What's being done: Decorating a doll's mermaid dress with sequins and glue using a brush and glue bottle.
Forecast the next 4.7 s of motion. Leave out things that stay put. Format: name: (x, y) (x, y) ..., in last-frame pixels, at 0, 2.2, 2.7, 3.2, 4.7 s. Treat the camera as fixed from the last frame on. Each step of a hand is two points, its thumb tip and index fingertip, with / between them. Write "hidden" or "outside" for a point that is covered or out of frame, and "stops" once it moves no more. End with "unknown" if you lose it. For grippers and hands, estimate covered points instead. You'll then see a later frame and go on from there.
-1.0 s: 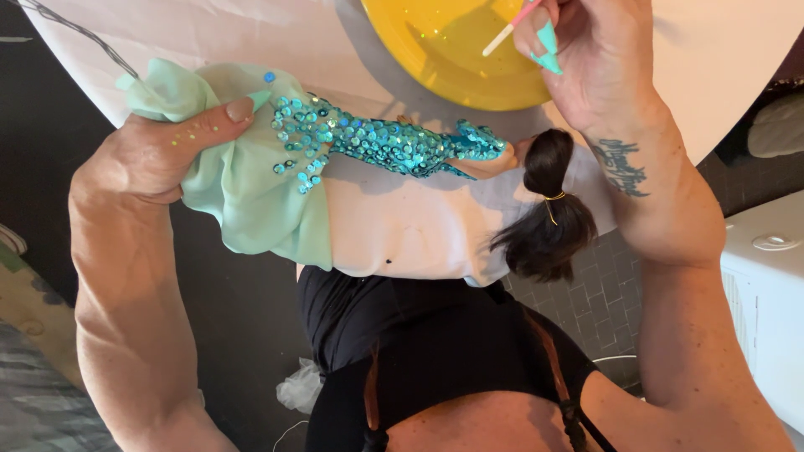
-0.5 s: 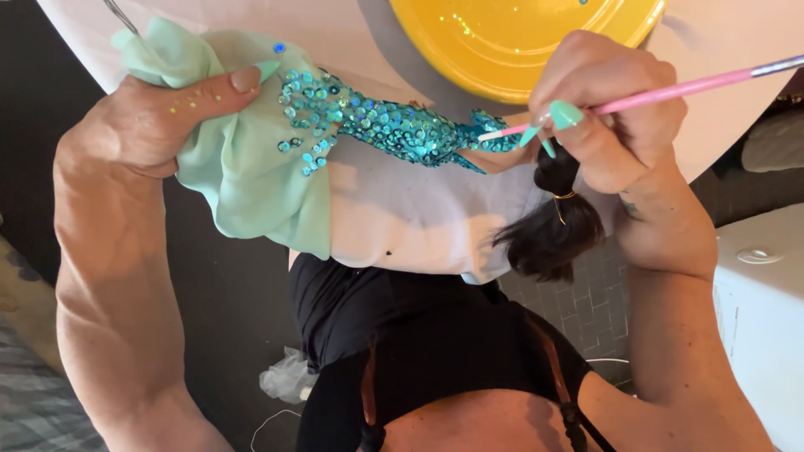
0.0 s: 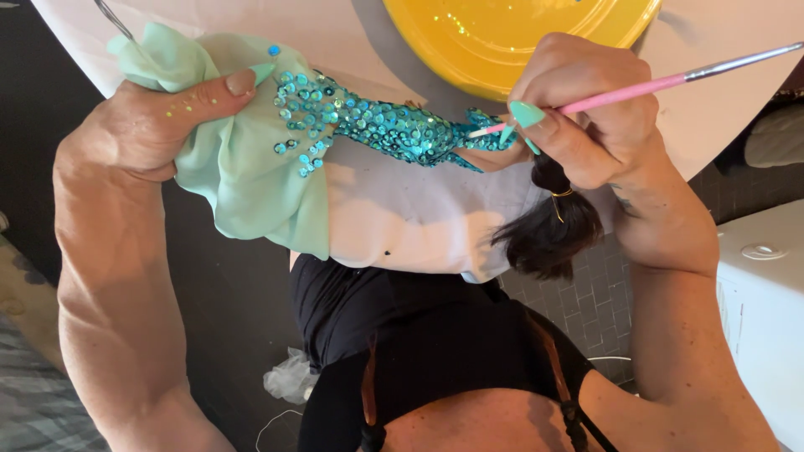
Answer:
doll in sequined mermaid dress: (374, 124) (378, 125) (380, 123) (385, 142) (301, 100)
pink brush: (641, 89) hidden hidden hidden (511, 177)
left hand: (249, 79)/(267, 84) (254, 84)/(284, 74) (251, 80)/(271, 87) (251, 109)/(270, 103) (268, 208)/(266, 169)

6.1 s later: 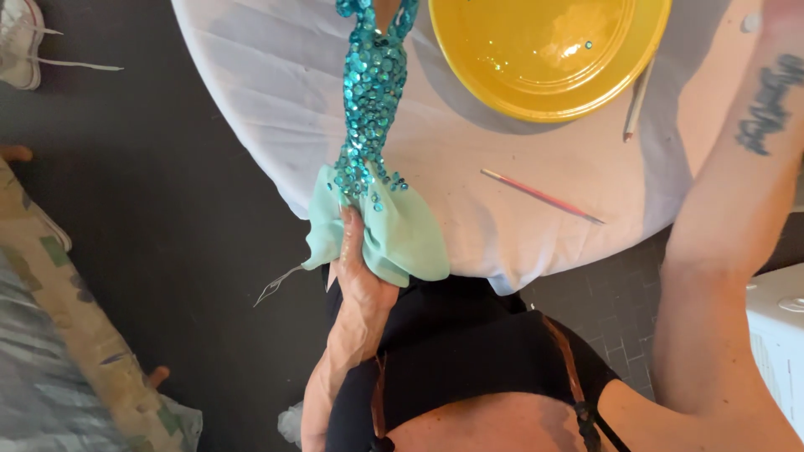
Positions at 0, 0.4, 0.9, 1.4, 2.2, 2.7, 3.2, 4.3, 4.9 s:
doll in sequined mermaid dress: (369, 116) (371, 117) (379, 118) (386, 125) (388, 125) (394, 115) (396, 116) (389, 121) (389, 123)
white glue bottle: hidden (740, 65) (753, 162) (710, 83) (665, 18) outside outside (553, 7) (566, 5)
left hand: (346, 199)/(358, 193) (346, 212)/(354, 190) (351, 213)/(353, 185) (356, 215)/(363, 185) (356, 211)/(368, 188) (358, 208)/(366, 180) (360, 208)/(372, 181) (357, 213)/(368, 183) (357, 215)/(371, 186)

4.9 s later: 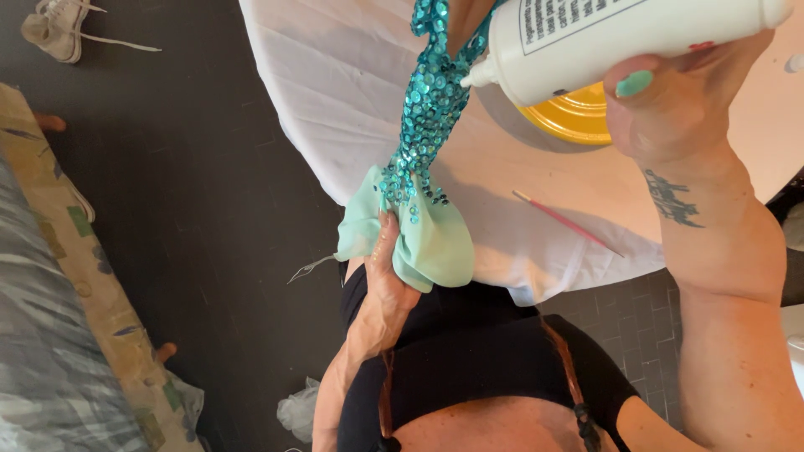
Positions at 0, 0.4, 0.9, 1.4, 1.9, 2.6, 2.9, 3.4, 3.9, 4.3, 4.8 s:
white glue bottle: (622, 34) (607, 45) (621, 37) (607, 31) (612, 26) (611, 22) (606, 3) outside outside (610, 0) (603, 0)
right hand: (610, 73)/(659, 10) (590, 82)/(617, 44) (603, 70)/outside (588, 73)/(612, 40) (596, 68)/(630, 20) (588, 60)/(613, 32) (576, 53)/outside (576, 45)/outside (565, 54)/outside (576, 49)/outside (567, 61)/outside

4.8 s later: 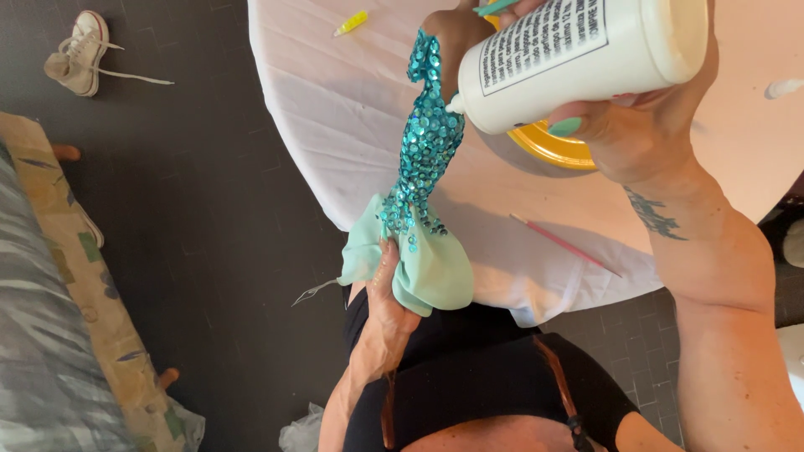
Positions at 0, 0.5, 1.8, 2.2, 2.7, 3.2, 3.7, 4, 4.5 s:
white glue bottle: (578, 58) (592, 58) (595, 79) (607, 98) (593, 94) (607, 100) (602, 120) (596, 119) (591, 114)
right hand: (548, 110)/(562, 9) (569, 112)/(578, 36) (565, 121)/(569, 55) (599, 156)/(581, 51) (577, 141)/(589, 47) (599, 138)/(608, 51) (571, 174)/(601, 68) (572, 174)/(586, 69) (571, 166)/(601, 59)

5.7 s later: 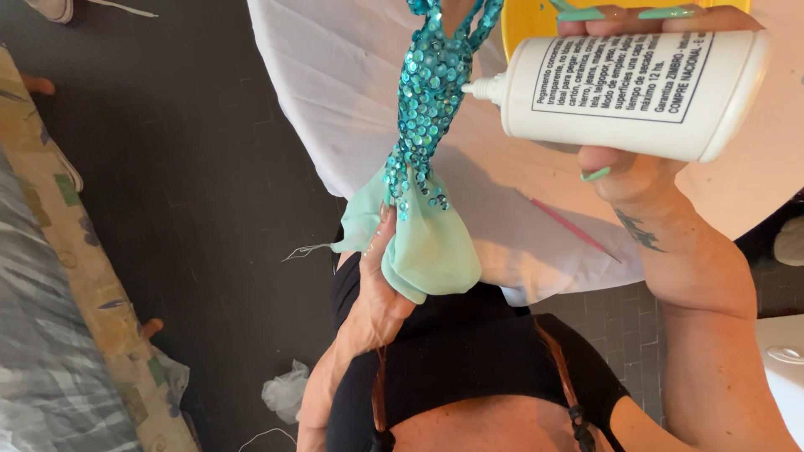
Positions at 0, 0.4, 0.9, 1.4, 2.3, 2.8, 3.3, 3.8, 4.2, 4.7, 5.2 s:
doll in sequined mermaid dress: (425, 123) (419, 126) (401, 128) (388, 135) (403, 133) (404, 133) (406, 132) (407, 133) (410, 135) (411, 132) (412, 141)
white glue bottle: (626, 94) (630, 94) (650, 72) (659, 69) (614, 91) (616, 90) (624, 90) (639, 77) (630, 76) (655, 67) (641, 66)
left hand: (391, 210)/(402, 192) (386, 212)/(397, 196) (376, 216)/(389, 199) (372, 224)/(394, 207) (380, 223)/(396, 204) (379, 223)/(397, 207) (382, 222)/(397, 205) stops
right hand: (592, 154)/(620, 33) (593, 147)/(624, 32) (645, 114)/(656, 114) (718, 76)/(687, 30) (596, 151)/(631, 32) (601, 151)/(600, 41) (608, 154)/(599, 45) (622, 111)/(651, 53) (606, 112)/(617, 36) (627, 94)/(681, 13) (621, 94)/(658, 8)

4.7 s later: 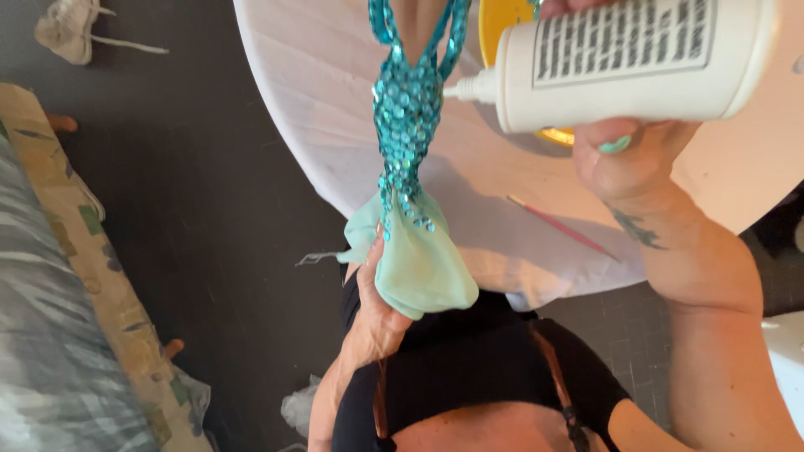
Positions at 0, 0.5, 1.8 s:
white glue bottle: (624, 65) (611, 65) (639, 51)
right hand: (601, 93)/(641, 11) (594, 93)/(620, 8) (635, 109)/outside

